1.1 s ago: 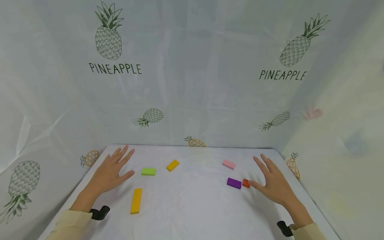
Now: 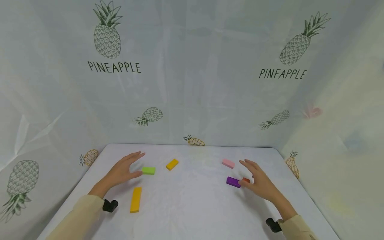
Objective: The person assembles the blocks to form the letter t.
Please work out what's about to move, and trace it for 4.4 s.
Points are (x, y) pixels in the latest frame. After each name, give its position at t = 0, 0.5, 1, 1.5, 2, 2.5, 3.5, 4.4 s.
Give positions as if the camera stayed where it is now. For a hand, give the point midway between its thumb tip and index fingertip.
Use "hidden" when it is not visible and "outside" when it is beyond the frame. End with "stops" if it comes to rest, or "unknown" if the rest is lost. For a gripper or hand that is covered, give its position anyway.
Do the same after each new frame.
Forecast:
left hand: (142, 166) (146, 168) (148, 170) (149, 173) stops
right hand: (242, 174) (237, 175) (235, 176) (234, 177) (233, 179) (233, 182) stops

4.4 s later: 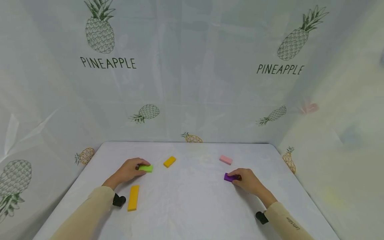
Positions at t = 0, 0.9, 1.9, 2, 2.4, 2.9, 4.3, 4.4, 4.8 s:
lime green block: (146, 169) (154, 170) (177, 176) (178, 177) (185, 179) (187, 179) stops
left hand: (147, 171) (156, 172) (179, 179) (181, 180) (188, 182) (190, 183) stops

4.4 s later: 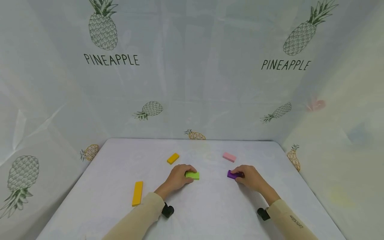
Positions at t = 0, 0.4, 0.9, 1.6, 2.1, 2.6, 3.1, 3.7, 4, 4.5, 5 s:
purple block: (234, 175) (232, 174) (221, 174) (212, 174) (209, 175) stops
right hand: (236, 178) (234, 178) (224, 177) (214, 177) (209, 177) (207, 178) stops

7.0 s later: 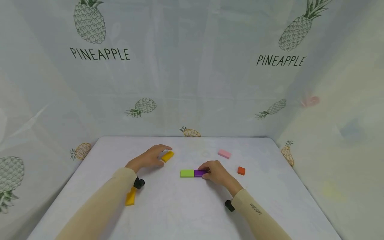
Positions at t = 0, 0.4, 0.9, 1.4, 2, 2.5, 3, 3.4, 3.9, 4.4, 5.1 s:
short yellow block: (168, 157) (168, 156) (168, 157) (168, 158) (168, 159) (172, 159) (179, 160) (185, 160) (191, 162) stops
left hand: (168, 158) (167, 158) (167, 160) (167, 161) (168, 162) (172, 163) (180, 163) (187, 163) (192, 165) (193, 166) (193, 161)

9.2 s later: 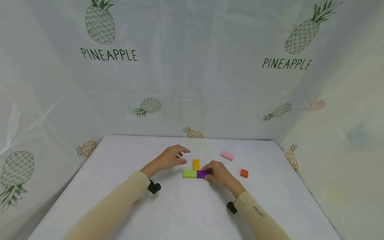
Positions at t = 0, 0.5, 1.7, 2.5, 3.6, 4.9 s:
long yellow block: (135, 185) (135, 185) (135, 185) (136, 191) (154, 188) (193, 191)
left hand: (188, 159) (170, 166) (133, 201) (135, 199) (153, 194) (195, 199)

